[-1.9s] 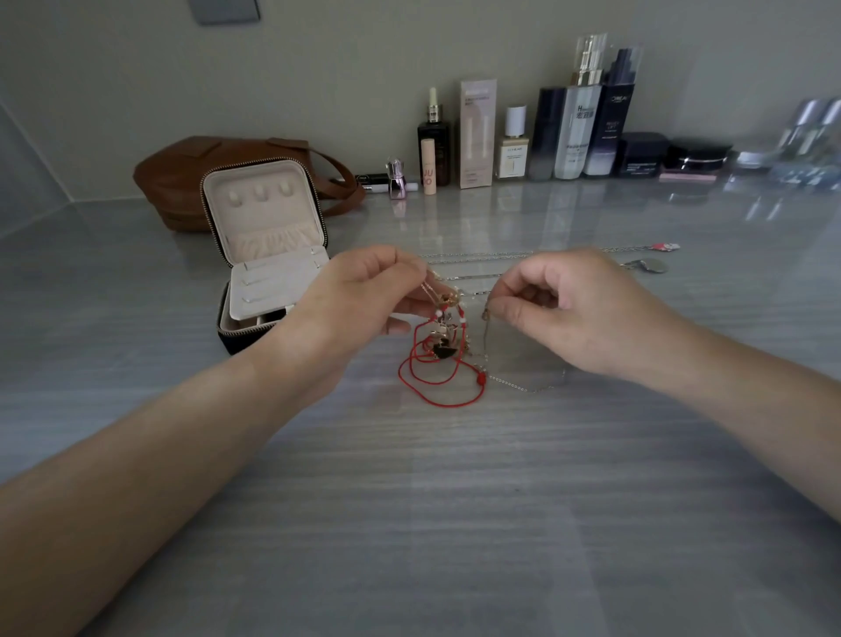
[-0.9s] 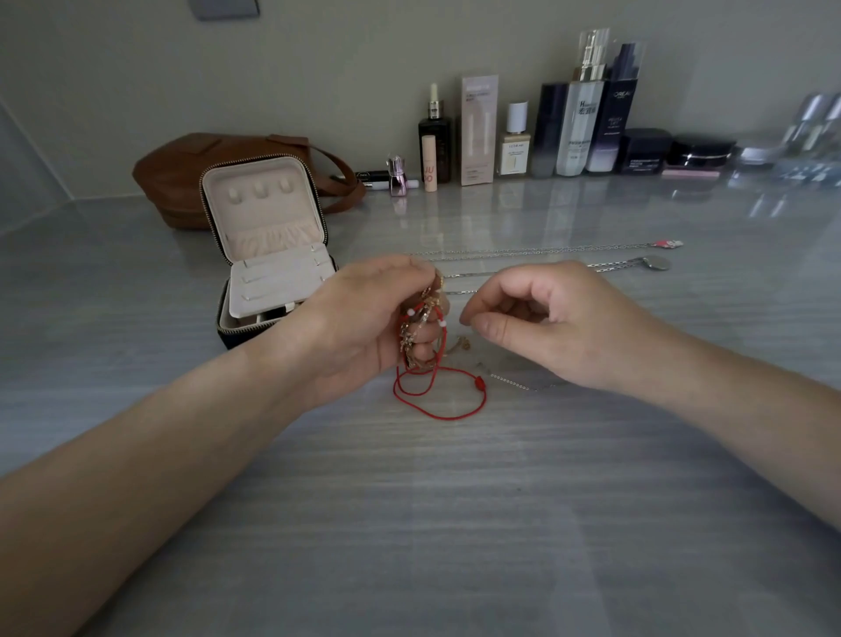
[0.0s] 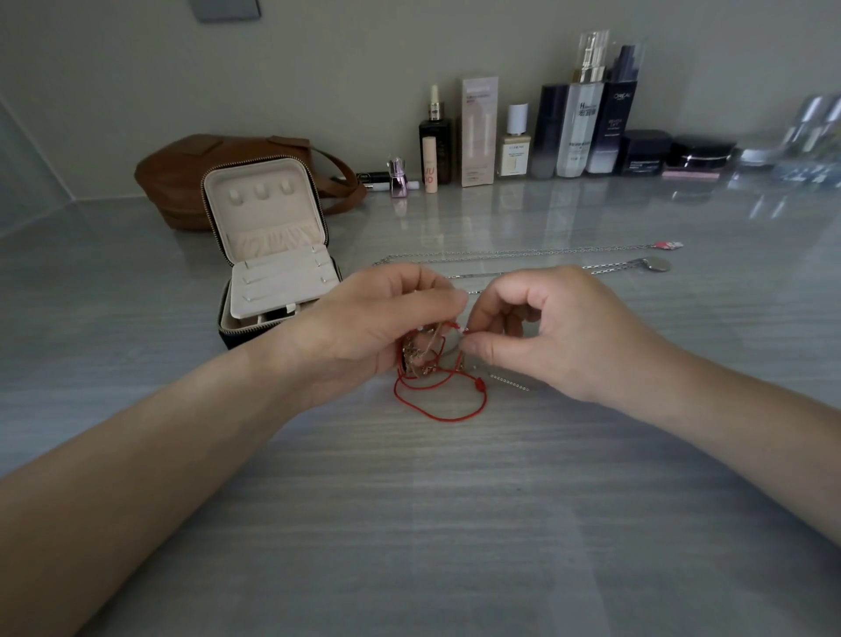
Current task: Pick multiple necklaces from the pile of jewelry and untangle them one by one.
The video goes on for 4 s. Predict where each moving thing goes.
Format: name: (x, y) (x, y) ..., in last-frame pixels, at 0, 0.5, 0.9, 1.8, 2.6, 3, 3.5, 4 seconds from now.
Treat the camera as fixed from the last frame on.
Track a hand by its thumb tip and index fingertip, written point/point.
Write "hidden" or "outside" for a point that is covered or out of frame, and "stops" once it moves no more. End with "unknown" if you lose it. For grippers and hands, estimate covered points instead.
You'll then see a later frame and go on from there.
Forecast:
left hand: (471, 309)/(463, 308) (449, 340)/(466, 318) (465, 328)/(469, 327) (441, 320)/(463, 285) (437, 322)/(472, 278) (442, 327)/(477, 266) (428, 331)/(481, 256) (444, 331)/(500, 254)
right hand: (453, 349)/(465, 341) (467, 316)/(470, 321) (474, 305)/(479, 315) (470, 333)/(482, 348) (468, 318)/(458, 323) (453, 307)/(450, 319) (464, 343)/(463, 343) (474, 314)/(470, 313)

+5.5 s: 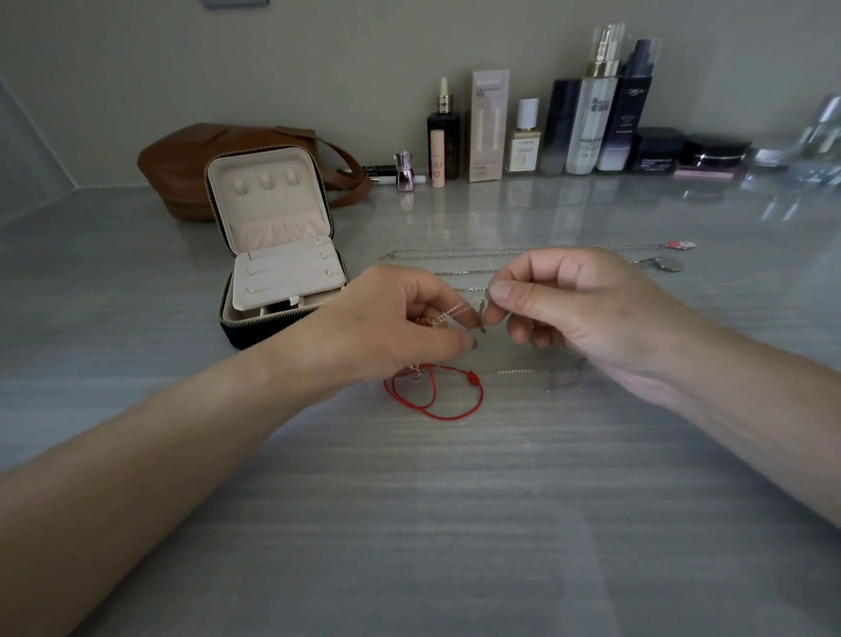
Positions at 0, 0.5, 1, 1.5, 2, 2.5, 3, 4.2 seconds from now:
left hand: (476, 344)/(484, 327) (479, 339)/(482, 336) (463, 322)/(461, 321) (506, 359)/(471, 338) (469, 334)/(468, 331) (466, 312)/(468, 306) (456, 313)/(457, 297) (463, 302)/(468, 315)
right hand: (481, 293)/(482, 302) (481, 293)/(483, 300) (484, 290)/(484, 303) (486, 289)/(488, 300) (485, 291)/(486, 298) (490, 280)/(490, 300) (491, 281)/(494, 301) (495, 312)/(468, 316)

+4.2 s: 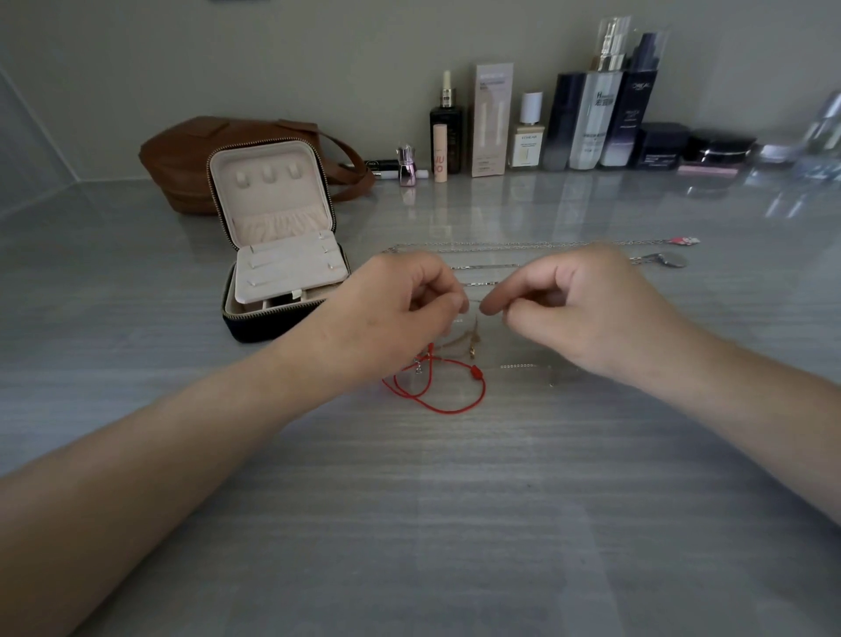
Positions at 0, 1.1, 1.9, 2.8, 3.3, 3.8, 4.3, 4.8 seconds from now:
tangled bunch of necklaces with red cord: (431, 357) (434, 364) (436, 356) (425, 351) (432, 348) (445, 354) (448, 349) (453, 339)
left hand: (466, 296)/(471, 309) (463, 306)/(466, 316) (470, 299)/(470, 312) (460, 288)/(465, 299) (445, 291)/(458, 300) (459, 332)/(457, 328) (464, 312)/(468, 320) (465, 306)/(471, 321)
right hand: (498, 306)/(471, 310) (483, 325)/(493, 337) (498, 301)/(490, 286) (478, 339)/(484, 327) (495, 274)/(496, 296) (519, 295)/(526, 301) (454, 336)/(466, 327) (485, 321)/(479, 321)

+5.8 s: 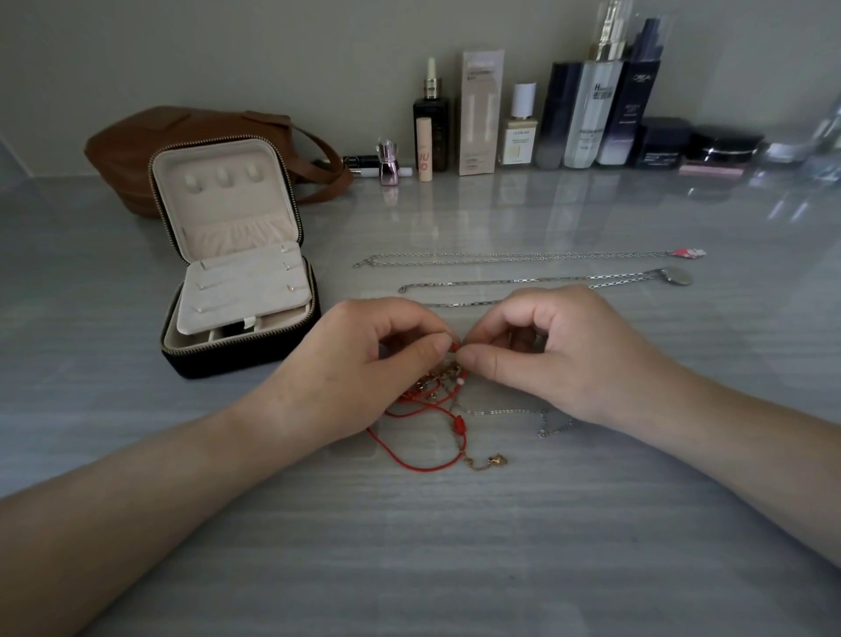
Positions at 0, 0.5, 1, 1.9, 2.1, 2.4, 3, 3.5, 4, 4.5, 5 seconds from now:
tangled bunch of necklaces with red cord: (435, 384) (439, 375) (432, 371) (425, 372) (429, 372) (433, 371) (440, 382) (430, 368) (435, 367) (463, 372) (453, 369)
left hand: (450, 339)/(463, 353) (450, 334)/(464, 342) (432, 327)/(445, 328) (402, 316)/(445, 318) (441, 331)/(438, 328) (437, 337)/(441, 333) (472, 336)/(481, 332) (442, 296)/(447, 312) (456, 309)/(458, 330) (469, 341)/(487, 334) (464, 334)/(476, 336)
right hand: (452, 358)/(457, 358) (458, 341)/(462, 351) (472, 338)/(471, 338) (493, 318)/(496, 323) (498, 319)/(497, 325) (499, 311)/(502, 319) (484, 315)/(490, 328) (481, 331)/(480, 340) (460, 312)/(464, 325) (487, 287)/(487, 305) (481, 282)/(484, 303)

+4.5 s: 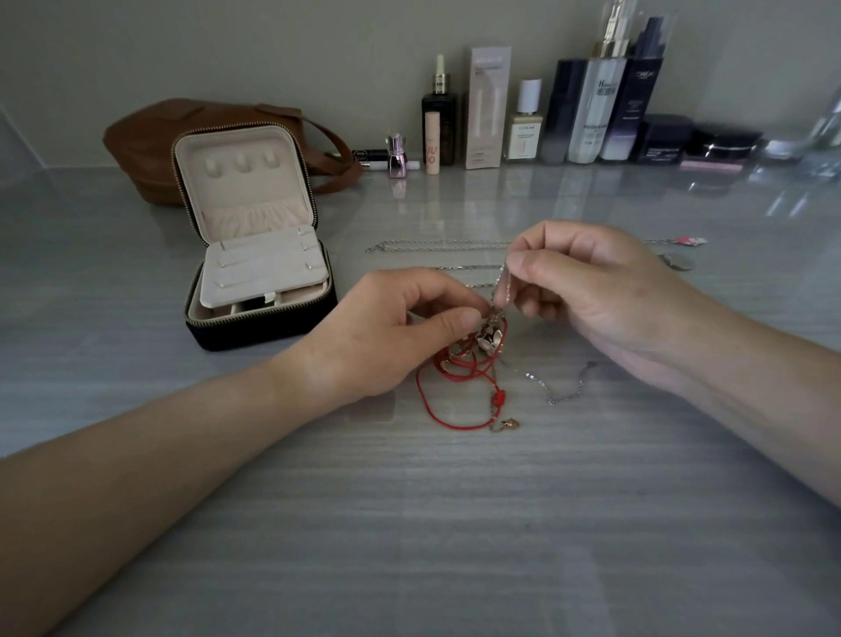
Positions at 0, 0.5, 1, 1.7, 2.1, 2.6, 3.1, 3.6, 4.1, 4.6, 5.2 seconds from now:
tangled bunch of necklaces with red cord: (476, 344) (467, 341) (461, 331) (456, 317) (467, 309) (473, 318) (473, 346) (447, 316) (445, 315) (431, 322) (432, 332)
left hand: (482, 315)/(500, 306) (477, 309)/(489, 308) (472, 295)/(468, 288) (460, 275)/(450, 272) (454, 275)/(456, 276) (484, 314)/(476, 297) (485, 302)/(499, 299) (464, 252)/(450, 261) (432, 255)/(437, 262) (428, 253)/(435, 262) (442, 274)/(473, 277)
right hand: (499, 263)/(500, 279) (493, 259)/(497, 277) (501, 261)/(509, 277) (521, 252)/(530, 274) (561, 180)/(584, 213) (534, 203)/(564, 238) (517, 209)/(534, 264) (537, 226)/(610, 261) (583, 169)/(558, 189) (624, 151)/(578, 158) (579, 302)/(602, 325)

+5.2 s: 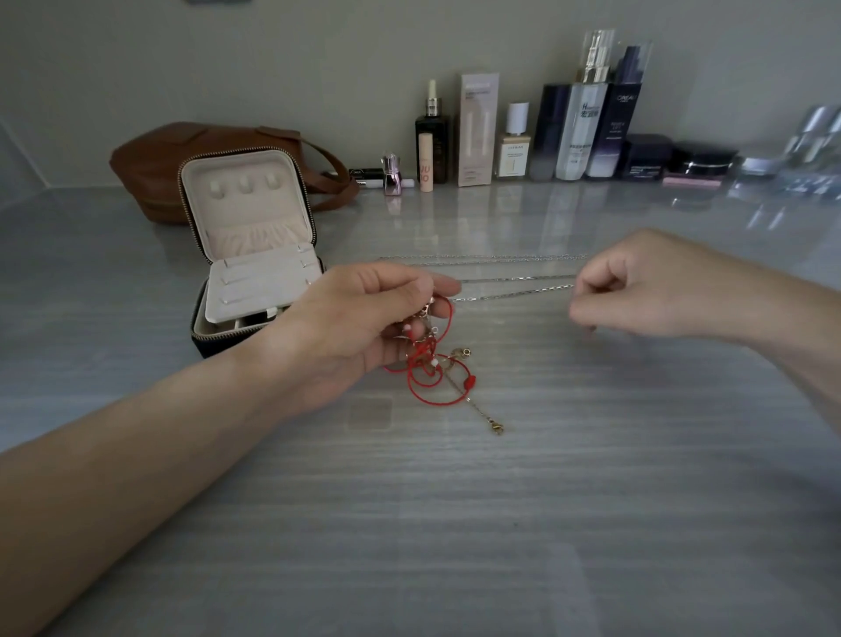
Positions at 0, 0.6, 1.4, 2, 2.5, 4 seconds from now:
tangled bunch of necklaces with red cord: (426, 344) (452, 358) (431, 353) (428, 334) (453, 351) (443, 347)
left hand: (435, 289)/(464, 292) (456, 337)/(495, 300) (457, 317)/(458, 304) (415, 285)/(433, 288) (492, 321)/(472, 315) (448, 299)/(449, 291)
right hand: (564, 314)/(586, 335) (443, 325)/(442, 314) (465, 292)/(464, 288) (479, 281)/(480, 296) (460, 284)/(462, 315) (468, 305)/(473, 315)

